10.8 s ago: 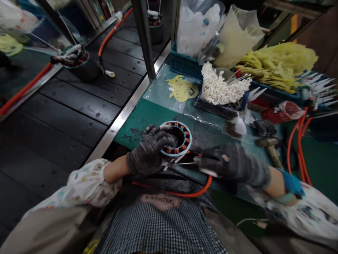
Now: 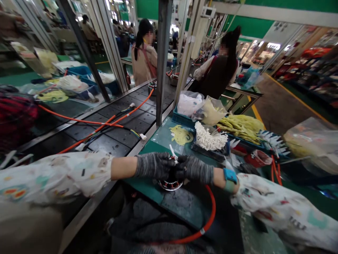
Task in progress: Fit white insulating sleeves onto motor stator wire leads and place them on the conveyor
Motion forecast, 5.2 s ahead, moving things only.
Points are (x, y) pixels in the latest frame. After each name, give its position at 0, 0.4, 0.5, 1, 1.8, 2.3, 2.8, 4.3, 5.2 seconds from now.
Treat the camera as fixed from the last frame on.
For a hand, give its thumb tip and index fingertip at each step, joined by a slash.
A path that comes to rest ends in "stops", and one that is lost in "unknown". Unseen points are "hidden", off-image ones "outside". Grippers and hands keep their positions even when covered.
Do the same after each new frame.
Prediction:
motor stator with orange cable: (171, 176) (170, 174) (169, 173) (170, 175) (183, 179) (184, 179) (176, 173) (172, 174) (169, 173)
curved green circuit board: hidden hidden hidden hidden (196, 190) (195, 185) (201, 169) (197, 176) (163, 180)
right hand: (173, 181)/(176, 179) (178, 180)/(177, 182) (181, 182)/(177, 182) (210, 185)/(208, 175) (210, 195)/(206, 184) (197, 195)/(192, 190) (200, 173)/(195, 167) (200, 174)/(190, 172) (163, 181)/(163, 179)

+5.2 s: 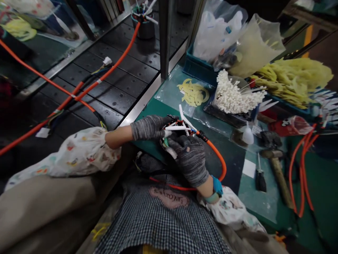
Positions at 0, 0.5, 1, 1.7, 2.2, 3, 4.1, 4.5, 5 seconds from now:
motor stator with orange cable: (174, 136) (173, 149) (172, 151) (175, 152) (185, 153) (189, 150) (183, 135) stops
curved green circuit board: (166, 143) hidden hidden hidden (180, 165) (182, 161) (181, 146) (183, 144) (187, 142)
left hand: (170, 136)/(178, 122) (169, 167)/(181, 133) unknown
right hand: (166, 144)/(167, 142) (169, 163)/(164, 157) (172, 165)/(166, 159) (176, 167)/(168, 165) (184, 159)/(193, 137) (197, 162)/(195, 150) (189, 141)/(183, 139) (193, 137)/(186, 135) (239, 114)/(241, 109)

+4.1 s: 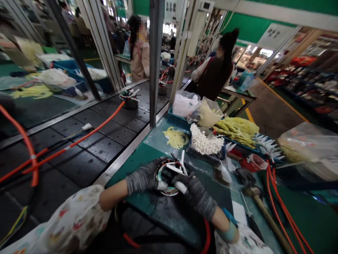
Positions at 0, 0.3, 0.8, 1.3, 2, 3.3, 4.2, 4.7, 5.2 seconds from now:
curved green circuit board: (169, 190) (171, 188) (174, 185) (174, 184) (174, 187) hidden hidden hidden (172, 186)
thin white cable tie: hidden hidden hidden hidden (180, 206) (173, 189) (174, 193) (178, 195) (181, 197)
left hand: (169, 189)/(172, 158) (168, 188)/(173, 185) (157, 186)/(168, 186) (169, 189)/(170, 187) (170, 192)/(168, 187) (173, 190)/(170, 188) (172, 192)/(173, 186) (173, 189)/(173, 187) (156, 183)/(168, 187)
right hand: (177, 184)/(170, 182) (180, 179)/(173, 177) (215, 154)/(215, 150) (226, 158)/(229, 159) (188, 235)/(184, 225) (177, 181)/(174, 179) (175, 186)/(171, 184) (169, 178)/(166, 179) (173, 171)/(172, 161)

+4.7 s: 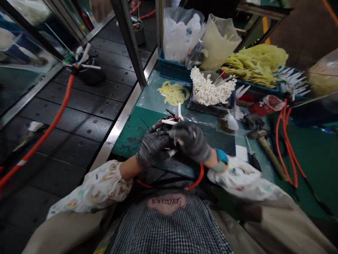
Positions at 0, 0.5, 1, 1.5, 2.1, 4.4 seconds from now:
thin white cable tie: (181, 150) (184, 151) (194, 133) (191, 123) (191, 123) (187, 123)
thin white cable tie: hidden hidden hidden hidden (178, 158) (168, 148)
left hand: (176, 145)/(175, 144) (158, 143)/(171, 145) (165, 147)/(164, 144) (169, 147)/(165, 145) (169, 149)/(165, 145) (157, 130)/(160, 121)
right hand: (169, 136)/(167, 138) (173, 130)/(171, 120) (191, 103)/(193, 93) (227, 94)/(228, 94) (195, 182)/(185, 170) (229, 124)/(235, 121)

